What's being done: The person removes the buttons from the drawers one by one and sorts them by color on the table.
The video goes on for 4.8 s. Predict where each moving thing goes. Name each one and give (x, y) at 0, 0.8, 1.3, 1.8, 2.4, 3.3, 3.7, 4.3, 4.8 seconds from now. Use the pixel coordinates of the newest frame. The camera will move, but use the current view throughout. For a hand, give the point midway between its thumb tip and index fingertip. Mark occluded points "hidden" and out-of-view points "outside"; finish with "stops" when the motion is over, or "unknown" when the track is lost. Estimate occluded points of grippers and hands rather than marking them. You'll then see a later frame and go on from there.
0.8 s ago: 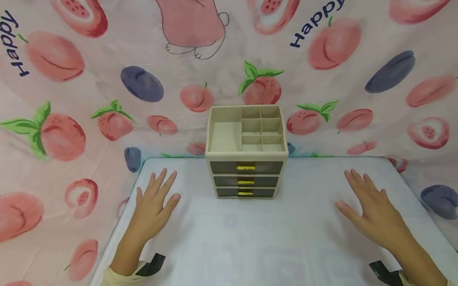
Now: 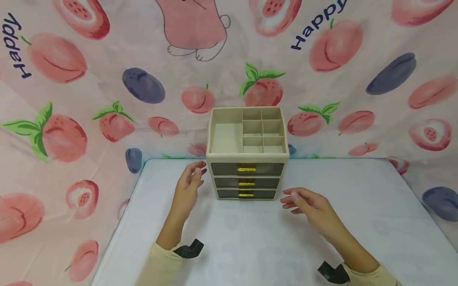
left hand: (205, 165) (212, 153) (217, 153) (216, 152) (215, 153) stops
right hand: (287, 193) (262, 194) (253, 187) (248, 174) (246, 171) (245, 172) (245, 174) (245, 179) (246, 181)

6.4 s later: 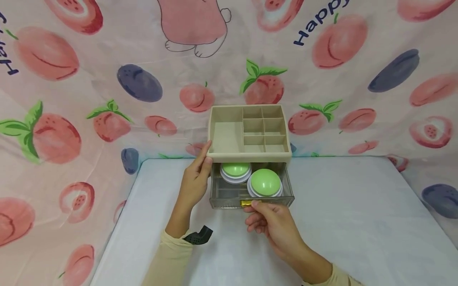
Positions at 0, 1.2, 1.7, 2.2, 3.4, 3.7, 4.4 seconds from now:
green button with white base: (265, 184) (265, 184) (265, 184) (265, 184) (265, 184) (256, 196) (255, 196)
right hand: (249, 206) (248, 220) (247, 220) (255, 226) (259, 188) (258, 191) (255, 194)

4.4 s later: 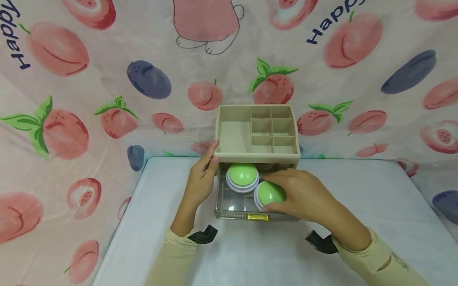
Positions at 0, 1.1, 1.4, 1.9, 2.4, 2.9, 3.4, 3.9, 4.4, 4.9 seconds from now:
green button with white base: (271, 195) (272, 190) (275, 186) (292, 177) (321, 175) (325, 173) (315, 174) (308, 177) (306, 180) (305, 181)
right hand: (263, 194) (266, 188) (269, 185) (286, 174) (314, 171) (319, 169) (310, 170) (304, 173) (304, 176) (303, 177)

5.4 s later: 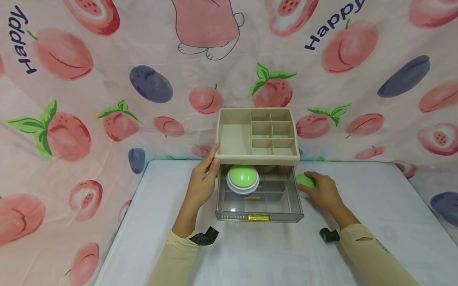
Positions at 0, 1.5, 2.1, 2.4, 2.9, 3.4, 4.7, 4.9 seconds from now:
green button with white base: (243, 178) (243, 178) (243, 178) (243, 178) (243, 178) (243, 178) (241, 183) (241, 187)
right hand: (303, 179) (307, 172) (279, 174) (266, 176) (253, 176) (242, 176) (238, 181) (237, 186)

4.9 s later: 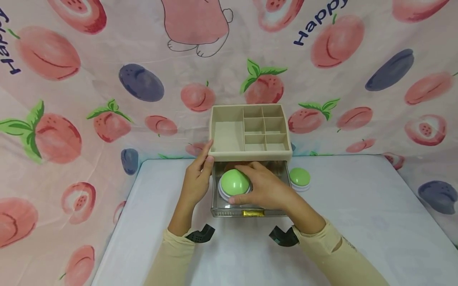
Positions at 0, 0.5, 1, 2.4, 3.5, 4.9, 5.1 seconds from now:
green button with white base: (235, 184) (234, 185) (235, 184) (306, 164) (333, 176) (330, 177) (328, 178)
right hand: (231, 182) (230, 185) (232, 184) (304, 161) (334, 173) (331, 173) (329, 173)

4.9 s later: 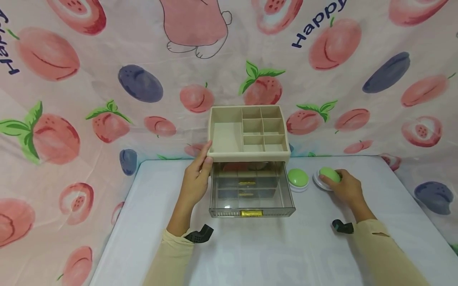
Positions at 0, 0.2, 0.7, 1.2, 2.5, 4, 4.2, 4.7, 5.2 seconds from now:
right hand: (329, 174) (326, 174) (323, 175) (322, 175) (325, 175) (297, 178) (286, 189) (256, 204) (245, 213)

